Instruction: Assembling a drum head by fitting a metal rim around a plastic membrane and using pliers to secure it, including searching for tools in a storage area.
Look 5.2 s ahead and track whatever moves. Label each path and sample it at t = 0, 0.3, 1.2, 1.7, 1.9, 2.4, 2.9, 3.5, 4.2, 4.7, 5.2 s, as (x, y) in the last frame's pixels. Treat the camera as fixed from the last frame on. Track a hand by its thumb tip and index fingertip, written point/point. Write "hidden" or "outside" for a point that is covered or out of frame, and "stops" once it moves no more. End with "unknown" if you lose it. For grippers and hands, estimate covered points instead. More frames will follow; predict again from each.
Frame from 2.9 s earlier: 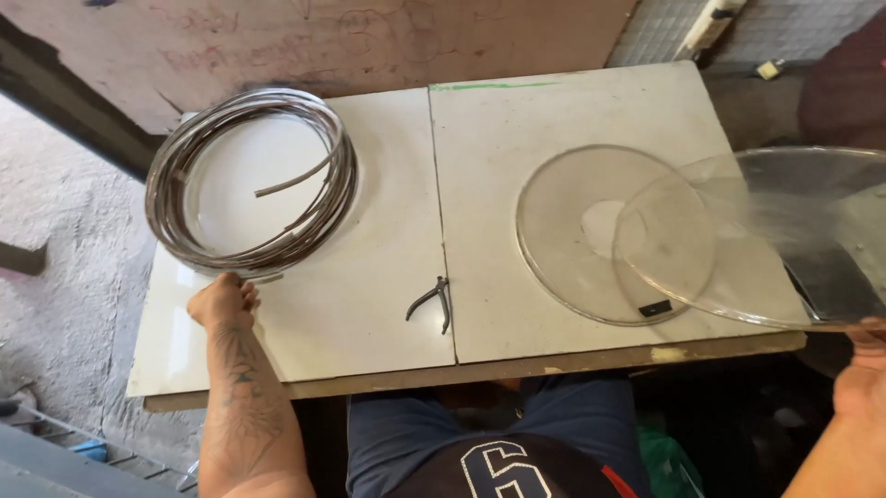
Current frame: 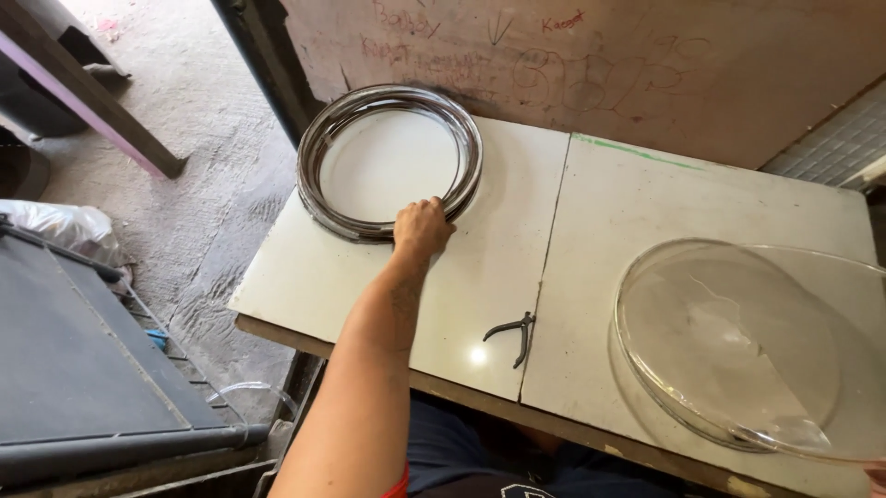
bundle of metal rims: (389, 162) (415, 169) (449, 175) (457, 174) (457, 174) (457, 174) (456, 179) (452, 174) stops
large clear drum head: hidden (775, 335) (812, 355) (716, 323) (721, 330) stops
left hand: (450, 228)/(434, 215) (463, 245)/(447, 232) (522, 255)/(501, 180) (573, 278)/(565, 249) (572, 293)/(559, 276) (379, 176)/(381, 172) (396, 231)/(396, 225) (385, 214)/(372, 226) (367, 191)/(357, 201) (389, 201)/(377, 207) (380, 174)/(383, 177)

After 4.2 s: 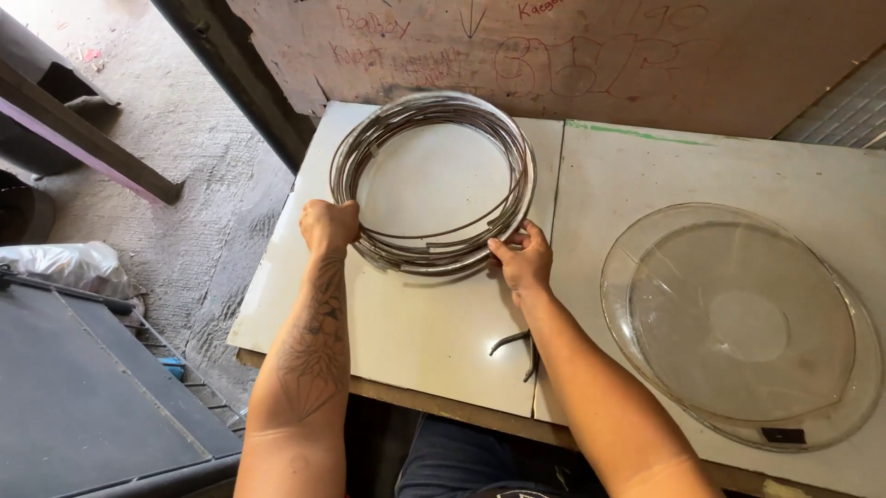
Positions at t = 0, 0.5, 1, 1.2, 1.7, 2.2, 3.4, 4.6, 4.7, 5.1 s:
left hand: (347, 213)/(339, 223) (373, 219)/(362, 226) (358, 195)/(362, 197) (346, 197)/(347, 196) (347, 221)/(336, 211) (332, 227)/(323, 222) (332, 199)/(337, 203) (366, 231)/(332, 228) (370, 227)/(339, 230) (372, 216)/(328, 226)
right hand: (495, 242)/(526, 224) (487, 227)/(509, 227) (474, 225)/(492, 225) (495, 216)/(510, 213) (509, 210)/(517, 211) (508, 209)/(517, 205) (513, 214)/(519, 213) (500, 219)/(508, 216) (499, 220)/(510, 214) (509, 220)/(525, 212)

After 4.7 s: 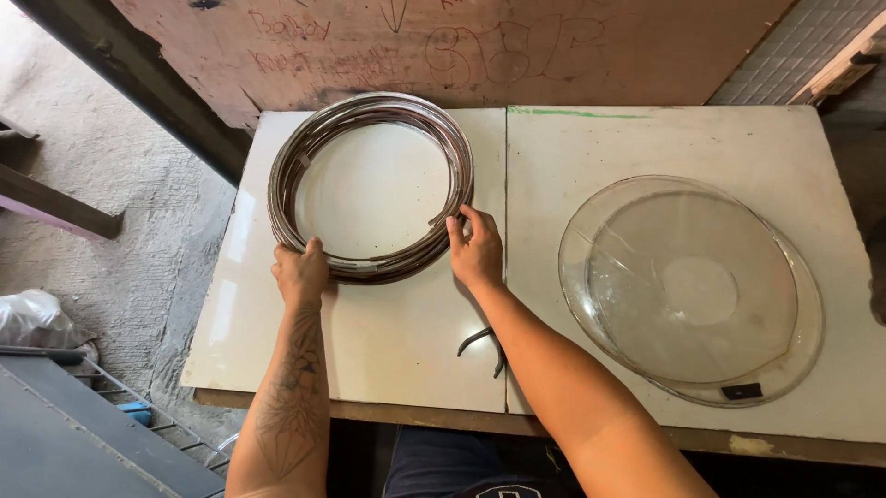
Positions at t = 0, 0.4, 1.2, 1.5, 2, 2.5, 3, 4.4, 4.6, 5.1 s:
large clear drum head: (689, 290) (689, 290) (689, 284) (698, 283) (679, 377) outside outside (493, 411) (485, 424) hidden
left hand: (319, 241)/(288, 248) (318, 231)/(274, 246) (570, 288)/(548, 278) (582, 294)/(571, 287) (563, 337)/(547, 324) outside/(554, 497) (512, 474)/(516, 465) (490, 435)/(481, 427) (491, 446)/(487, 434) (512, 471)/(508, 454)
right hand: (450, 218)/(461, 211) (460, 218)/(476, 207) (752, 354)/(791, 355) (752, 343)/(770, 343) (760, 458)/(782, 440) outside outside (697, 496)/(677, 481) outside/(692, 487) outside/(700, 493)

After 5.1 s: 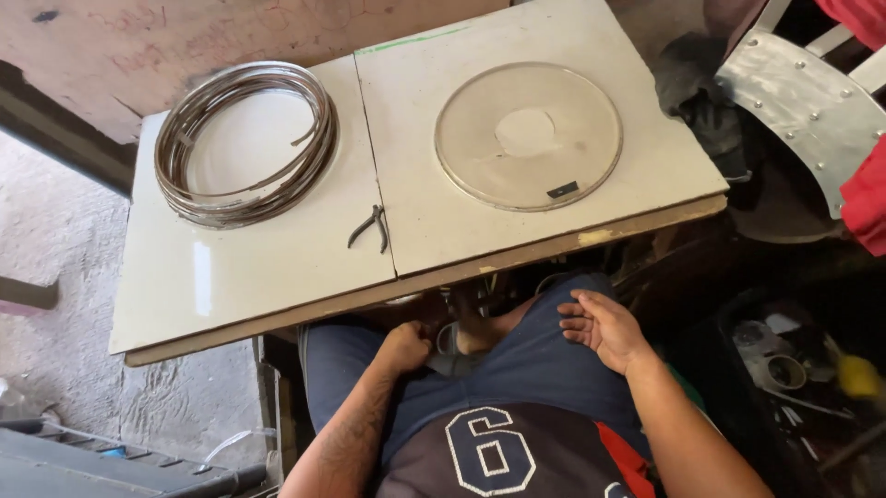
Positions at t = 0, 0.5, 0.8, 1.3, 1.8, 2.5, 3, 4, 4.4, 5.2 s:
left hand: (428, 342)/(427, 334) (423, 347)/(421, 346) (423, 341)/(423, 339) (438, 331)/(435, 328) (534, 282)/(493, 240) (510, 229)/(506, 181) (492, 246)/(501, 182) (512, 222)/(492, 184) (503, 242)/(484, 238) (361, 155)/(431, 140)
right hand: (581, 296)/(574, 295) (581, 296)/(574, 297) (568, 297)/(563, 296) (566, 295)/(561, 297) (500, 223)/(472, 225) (478, 171)/(474, 157) (426, 198)/(432, 208) (512, 152)/(494, 132) (476, 178)/(483, 136) (388, 302)/(393, 239)

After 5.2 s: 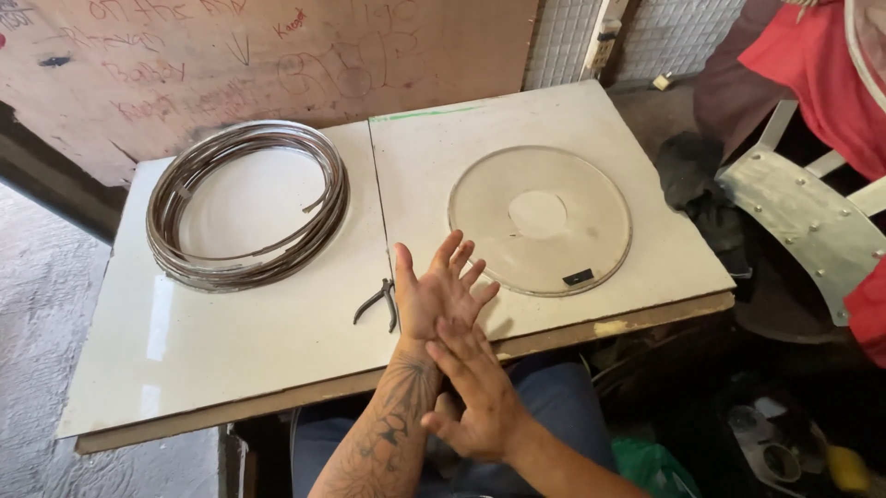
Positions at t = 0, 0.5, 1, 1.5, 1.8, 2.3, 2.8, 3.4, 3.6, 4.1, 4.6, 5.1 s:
small translucent drum head with black label: (540, 220) (540, 220) (540, 220) (540, 220) (540, 220) (540, 220) (537, 228) (539, 235) (529, 246) (501, 253) (499, 218) (501, 206)
small dark pliers: (381, 300) (381, 300) (381, 300) (381, 300) (383, 299) (385, 305) (401, 311) (401, 301) (395, 303) (418, 294) (447, 288) (452, 290)
left hand: (396, 247)/(464, 232) (495, 298)/(523, 281) (461, 303)/(453, 294) (368, 300)/(360, 294) (365, 313)/(360, 307) (365, 308)/(359, 314) (393, 321)/(387, 307) (416, 298)/(402, 296) (397, 286)/(394, 280) (424, 284)/(419, 276) (446, 279)/(443, 267) (458, 280)/(447, 256)
right hand: (424, 418)/(430, 343) (516, 259)/(533, 214) (609, 254)/(640, 258) (619, 248)/(630, 259) (625, 243)/(632, 256) (540, 257)/(554, 244) (516, 291)/(531, 292) (473, 292)/(484, 248) (488, 325)/(485, 271) (548, 338)/(517, 287) (537, 272)/(538, 294) (560, 244)/(546, 249)

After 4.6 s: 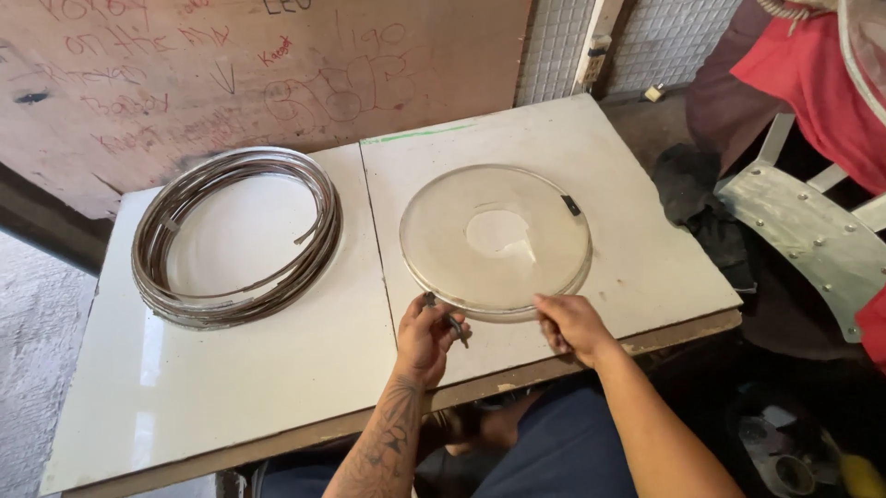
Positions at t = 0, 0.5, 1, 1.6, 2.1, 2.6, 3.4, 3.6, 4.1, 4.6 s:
small translucent drum head with black label: (494, 239) (496, 227) (492, 227) (492, 231) (492, 232) (492, 232) (493, 228) (493, 231) (510, 228) (509, 225)
right hand: (536, 296)/(538, 319) (558, 267)/(544, 272) (555, 277)/(539, 271) (552, 281)/(539, 269) (553, 280)/(534, 274) (553, 279)/(535, 274) (550, 283)/(537, 265) (550, 285)/(540, 277) (542, 291)/(537, 285) (550, 283)/(535, 279)

